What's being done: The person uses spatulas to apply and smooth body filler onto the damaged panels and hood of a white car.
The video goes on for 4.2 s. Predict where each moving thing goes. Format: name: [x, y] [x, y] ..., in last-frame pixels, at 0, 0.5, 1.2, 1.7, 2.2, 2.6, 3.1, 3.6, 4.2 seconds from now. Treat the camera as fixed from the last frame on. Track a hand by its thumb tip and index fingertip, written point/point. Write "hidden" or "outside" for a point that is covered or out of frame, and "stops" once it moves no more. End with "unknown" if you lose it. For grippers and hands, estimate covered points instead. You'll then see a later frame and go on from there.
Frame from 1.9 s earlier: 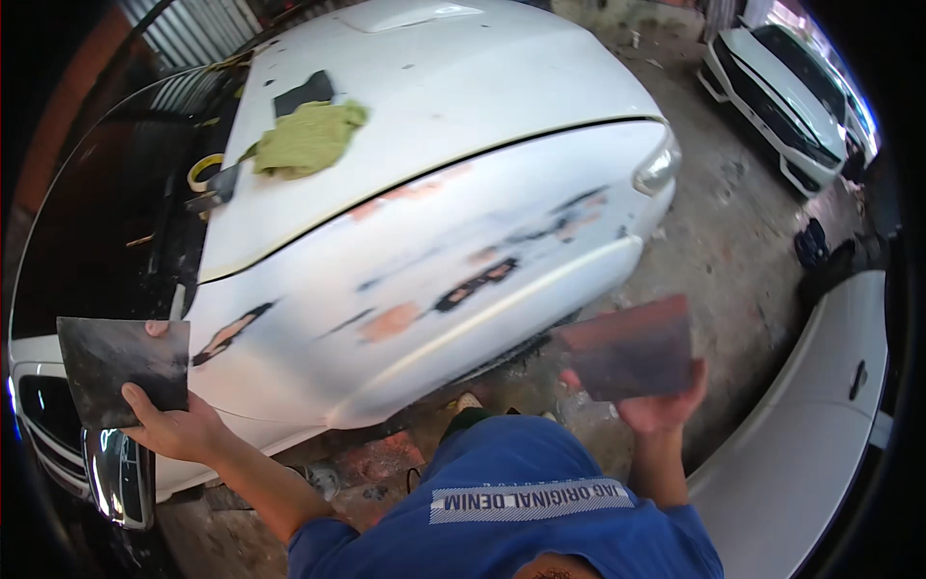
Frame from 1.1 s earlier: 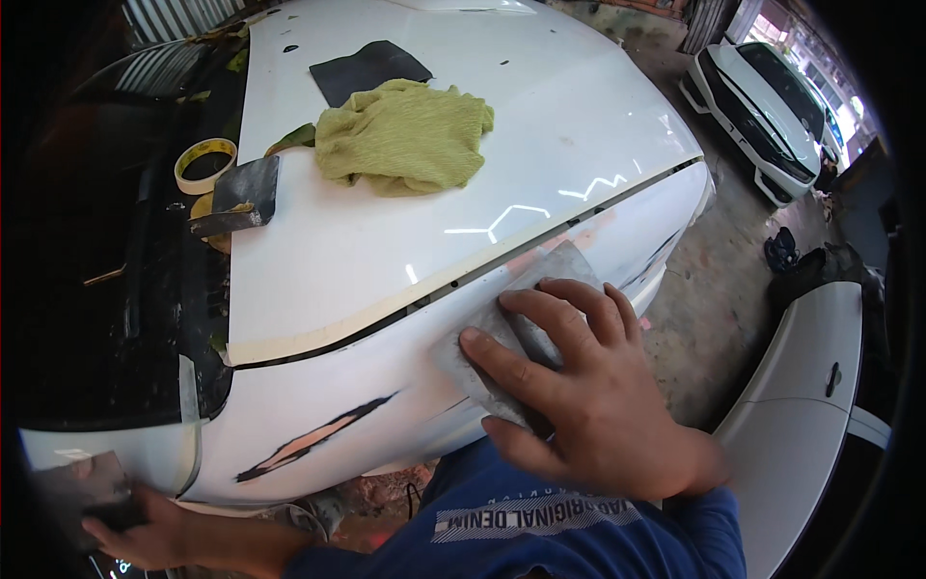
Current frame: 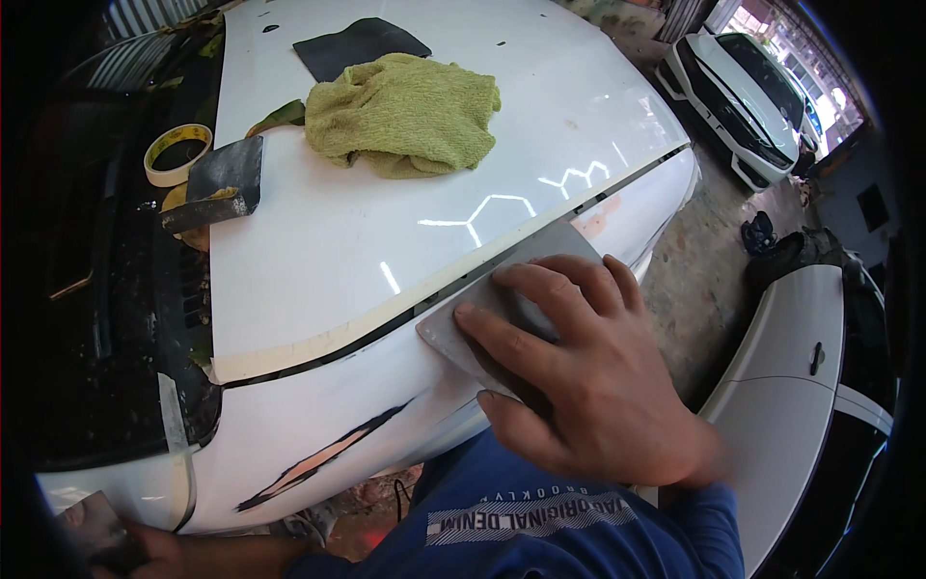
dark metal spatula: [95, 530] [90, 530] [88, 526] [85, 519] [83, 517] [83, 514] stops
light gray metal spatula: [512, 311] [571, 293] [564, 285] [572, 277] [571, 270] [578, 268] [578, 264] [584, 271] [590, 291]
right hand: [517, 400]/[479, 319] [571, 379]/[549, 299] [570, 368]/[545, 291] [580, 358]/[556, 282] [576, 353]/[550, 280] [588, 355]/[561, 282] [584, 345]/[563, 269] [592, 349]/[567, 273] [594, 366]/[569, 292]

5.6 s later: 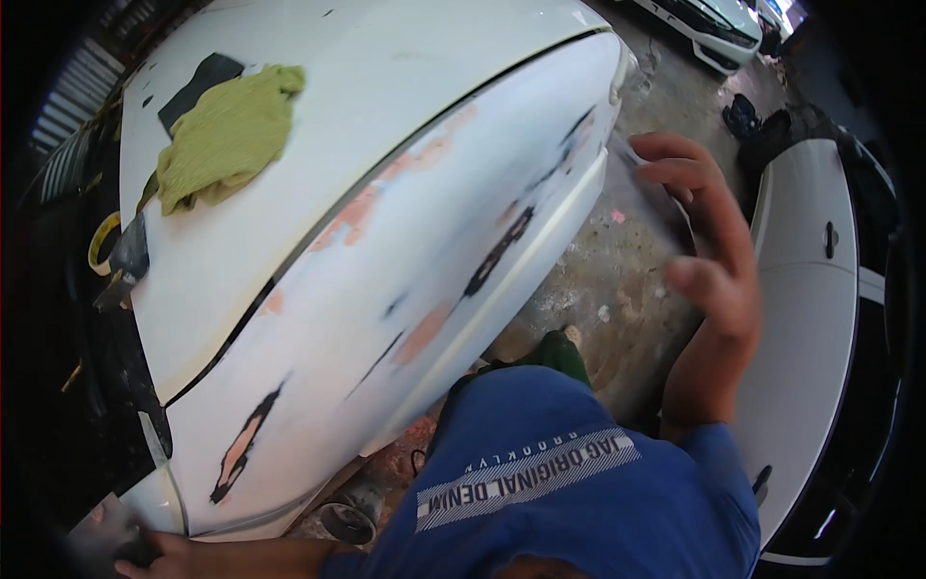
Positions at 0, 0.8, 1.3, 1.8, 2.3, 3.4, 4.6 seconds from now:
dark metal spatula: [104, 533] [703, 237] [742, 202] [718, 146] [670, 72] [705, 19] hidden
light gray metal spatula: [648, 200] [721, 260] [731, 270] [748, 142] [700, 92] [719, 49] [752, 60]
left hand: [115, 525]/[108, 549] [705, 235]/[697, 220] [744, 198]/[735, 187] [716, 136]/[712, 140] [668, 64]/[662, 67] [703, 11]/[707, 18] [747, 53]/[750, 64]
right hand: [679, 274]/[646, 175] [740, 299]/[751, 272] [733, 281]/[737, 260] [751, 140]/[755, 131] [698, 94]/[695, 76] [723, 45]/[719, 51] [755, 60]/[756, 65]

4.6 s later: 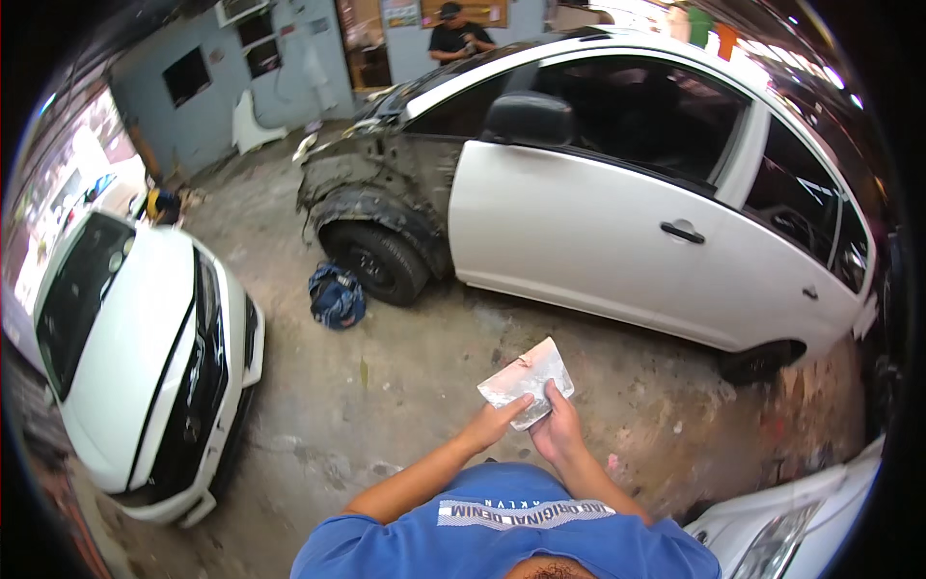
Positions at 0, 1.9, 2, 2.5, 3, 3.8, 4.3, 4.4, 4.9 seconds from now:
dark metal spatula: hidden [328, 573] [325, 575] [322, 566] [337, 574] outside outside outside outside
light gray metal spatula: [527, 382] outside outside outside outside outside outside outside outside
left hand: [527, 399]/[531, 384] outside/[349, 556] outside/[345, 556] outside/[330, 556] outside/[343, 565] outside/[332, 574] outside outside outside
right hand: [550, 381]/[532, 371] outside outside outside outside outside outside outside outside

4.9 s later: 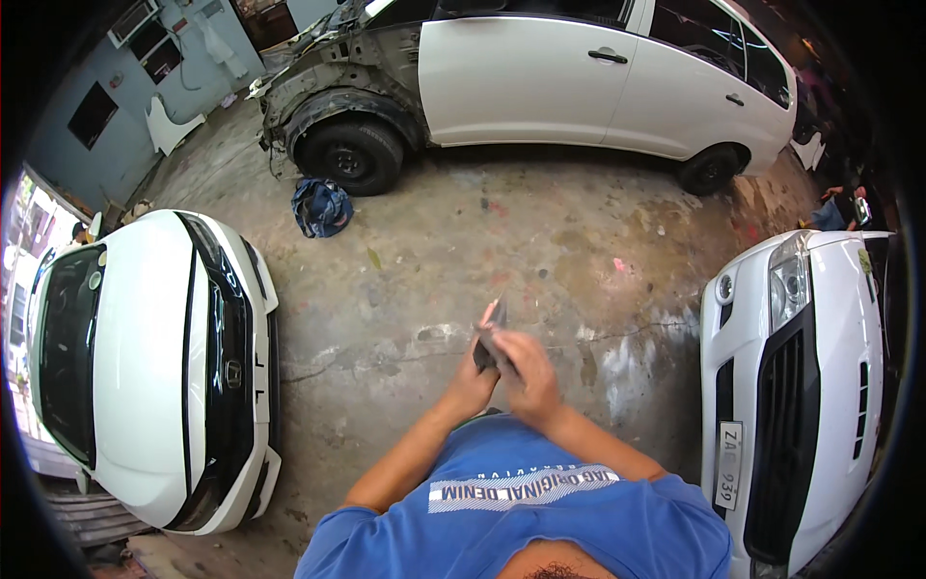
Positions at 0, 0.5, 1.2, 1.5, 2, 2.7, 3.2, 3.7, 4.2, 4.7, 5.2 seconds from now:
dark metal spatula: [489, 333] [481, 325] [531, 320] [552, 336] [553, 344] [554, 344] [565, 344] [537, 351] [571, 371] [607, 431] [616, 446]
light gray metal spatula: [499, 355] [488, 366] [508, 358] [446, 321] [508, 321] [513, 323] [529, 317] [489, 330] [528, 347] [571, 412] [582, 424]
left hand: [496, 377]/[497, 315] [488, 378]/[493, 313] [499, 391]/[510, 328] [443, 335]/[450, 319] [284, 290]/[318, 208] unknown
right hand: [507, 357]/[507, 329] [507, 360]/[503, 337] [530, 334]/[529, 314] [565, 318]/[541, 306] [572, 324]/[541, 323] [574, 329]/[548, 322] [579, 330]/[556, 324] [551, 337]/[527, 335] [584, 358]/[566, 353] [623, 421]/[605, 415] [634, 438]/[612, 429]

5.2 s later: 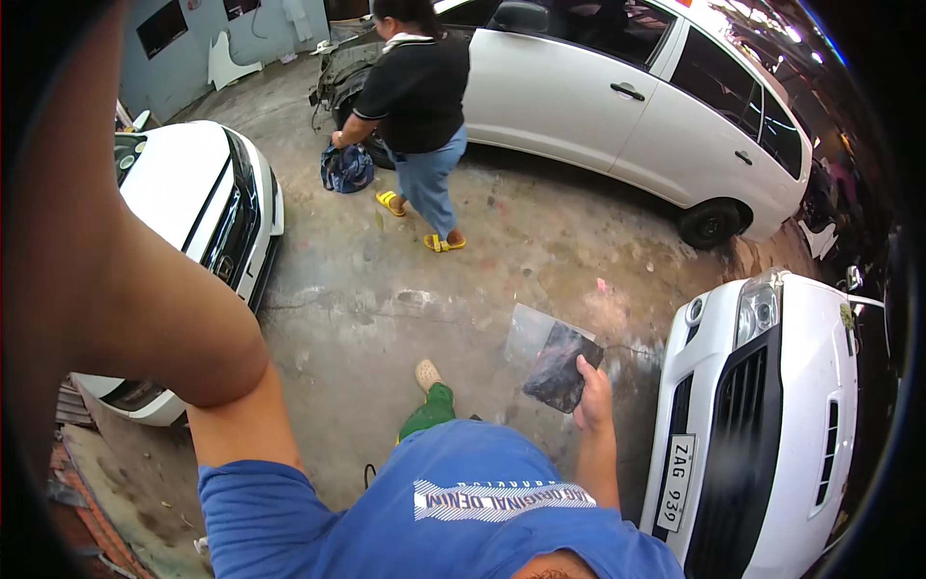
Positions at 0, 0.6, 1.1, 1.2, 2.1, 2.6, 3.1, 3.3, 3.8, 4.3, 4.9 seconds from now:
dark metal spatula: [563, 368] [576, 356] [567, 375] [591, 363] [524, 369] [528, 353] [516, 348] [546, 334] [521, 369] [561, 373] [559, 391]
light gray metal spatula: [532, 336] [546, 317] [487, 332] [485, 328] [488, 360] [490, 368] [481, 371] [469, 359] [495, 335] [523, 352] [517, 382]
right hand: [581, 359]/[561, 350] [597, 351]/[574, 334] [587, 369]/[566, 355] [597, 369]/[584, 350] [520, 384]/[517, 352] [517, 389]/[518, 354] [507, 362]/[515, 332] [553, 325]/[553, 313] [522, 347]/[538, 323] [576, 357]/[564, 347] [569, 376]/[556, 370]

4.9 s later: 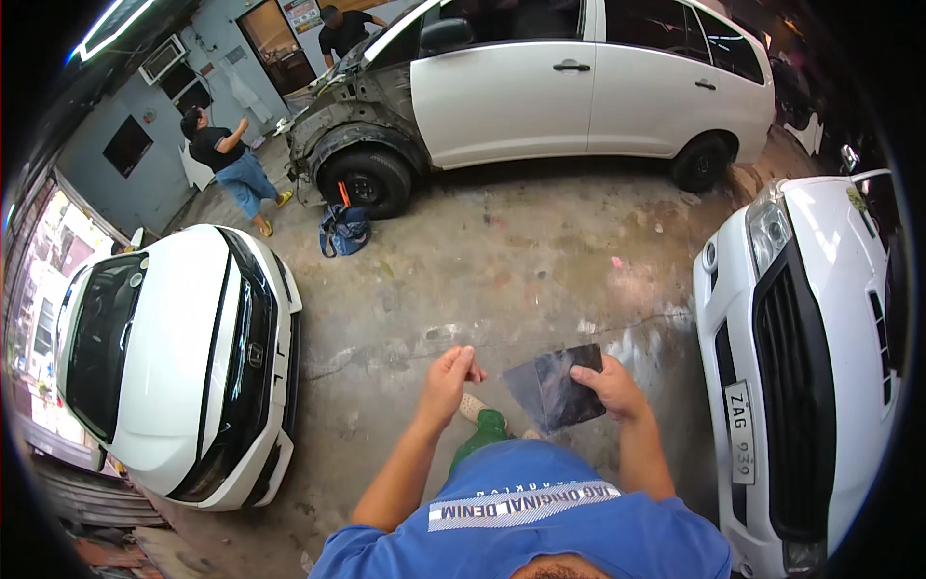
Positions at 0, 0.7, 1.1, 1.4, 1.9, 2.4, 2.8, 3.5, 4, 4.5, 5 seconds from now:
dark metal spatula: [570, 385] [540, 363] [546, 359] [555, 360] [517, 374] [509, 359] [511, 365] [506, 334] [503, 315] [418, 308] [368, 302]
light gray metal spatula: [527, 388] [527, 343] [534, 339] [545, 335] [537, 344] [503, 415] [537, 383] [509, 393] [509, 323] [423, 283] [377, 284]
left hand: [474, 352]/[480, 368] [518, 417]/[516, 413] [512, 433]/[521, 416] [491, 444]/[507, 440] [506, 384]/[512, 368] [518, 393]/[506, 341] [517, 394]/[508, 342] [510, 383]/[507, 327] [504, 354]/[499, 297] [418, 329]/[410, 282] [365, 323]/[370, 285]
right hand: [574, 369]/[563, 366] [562, 349]/[547, 337] [565, 346]/[557, 333] [592, 339]/[569, 329] [564, 345]/[539, 341] [523, 416]/[510, 398] [520, 403]/[516, 376] [522, 393]/[511, 372] [517, 333]/[509, 306] [420, 303]/[411, 279] [378, 302]/[365, 279]

